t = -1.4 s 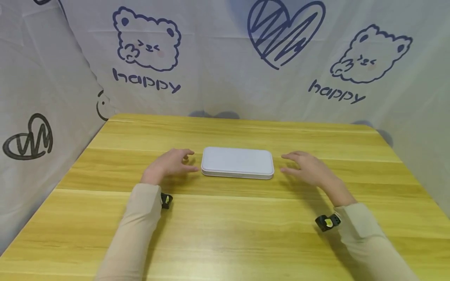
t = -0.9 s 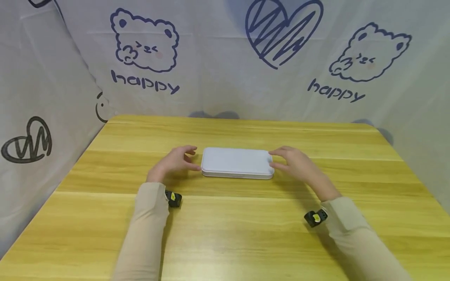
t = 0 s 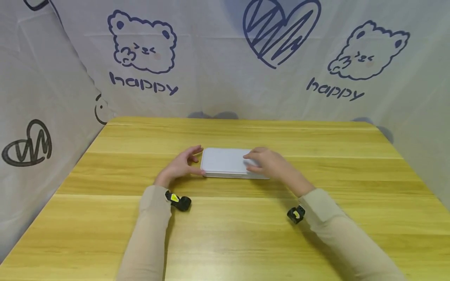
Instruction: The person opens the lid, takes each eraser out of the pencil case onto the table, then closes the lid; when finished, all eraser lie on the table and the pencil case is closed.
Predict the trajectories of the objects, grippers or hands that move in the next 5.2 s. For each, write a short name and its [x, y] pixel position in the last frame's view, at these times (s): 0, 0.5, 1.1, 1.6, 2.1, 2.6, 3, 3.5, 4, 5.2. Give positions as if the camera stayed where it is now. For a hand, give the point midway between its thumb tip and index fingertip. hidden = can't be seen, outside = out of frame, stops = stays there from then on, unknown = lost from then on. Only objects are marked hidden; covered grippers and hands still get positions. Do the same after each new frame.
white pencil case lid: [237, 161] [237, 161] [236, 160] [237, 160] [237, 160] [237, 158] [236, 154] [237, 147] [237, 141] [237, 136]
right hand: [243, 162] [234, 172] [234, 171] [236, 170] [237, 171] [234, 168] [235, 161] [237, 150] [238, 136] [241, 139]

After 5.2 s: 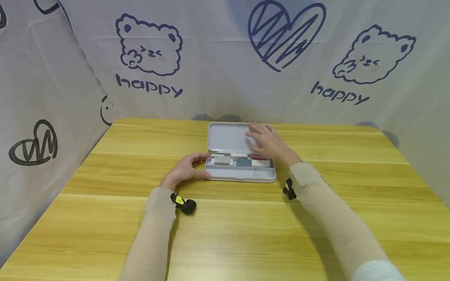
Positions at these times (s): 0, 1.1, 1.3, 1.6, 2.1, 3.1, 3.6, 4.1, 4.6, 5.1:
white eraser: [260, 163] [260, 163] [260, 163] [260, 163] [261, 163] [261, 162] [261, 160] [268, 155] [280, 151] [284, 157]
right hand: [245, 141] [256, 149] [258, 152] [261, 158] [263, 164] [263, 162] [264, 157] [271, 153] [282, 150] [286, 155]

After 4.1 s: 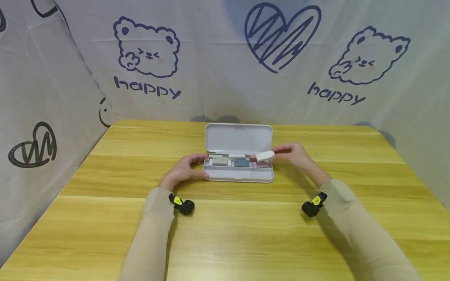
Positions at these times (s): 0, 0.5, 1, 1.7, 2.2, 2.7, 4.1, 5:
white eraser: [265, 155] [277, 152] [281, 157] [281, 161] stops
right hand: [269, 153] [280, 150] [283, 155] [284, 159] [284, 158] [277, 152] [259, 156] [259, 152]

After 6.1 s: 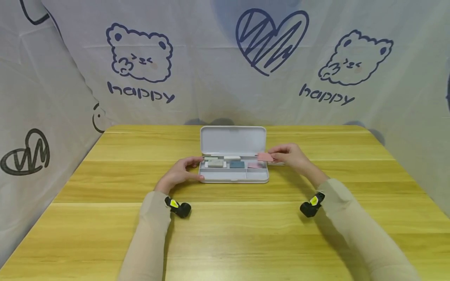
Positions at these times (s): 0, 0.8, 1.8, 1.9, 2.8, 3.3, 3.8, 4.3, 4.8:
salmon pink eraser: [265, 157] [286, 156] [292, 160] stops
right hand: [267, 153] [287, 151] [292, 155] [292, 155] [290, 158] [279, 152] [261, 153] [253, 157] [251, 162]

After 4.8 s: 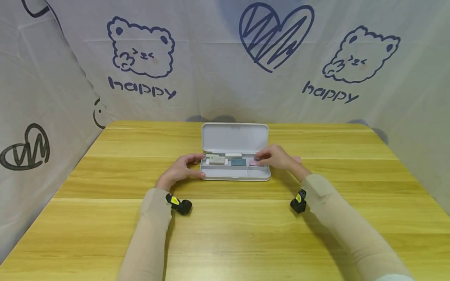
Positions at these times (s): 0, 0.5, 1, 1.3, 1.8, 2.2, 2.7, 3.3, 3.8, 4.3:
light lilac-pink eraser: [255, 163] [255, 163] [256, 163] [256, 163] [256, 163] [257, 162] [260, 158] [267, 157] [280, 159] [291, 161]
right hand: [253, 159] [252, 162] [252, 162] [251, 161] [251, 161] [252, 157] [255, 155] [264, 155] [275, 158] [287, 159]

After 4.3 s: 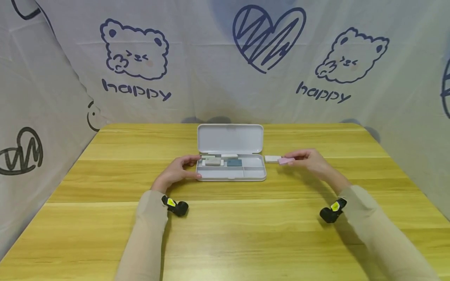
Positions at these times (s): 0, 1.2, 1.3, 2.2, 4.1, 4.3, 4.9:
light lilac-pink eraser: [286, 161] [305, 156] stops
right hand: [282, 159] [301, 154] [300, 154] [299, 158] [250, 154] [244, 156] [238, 159]

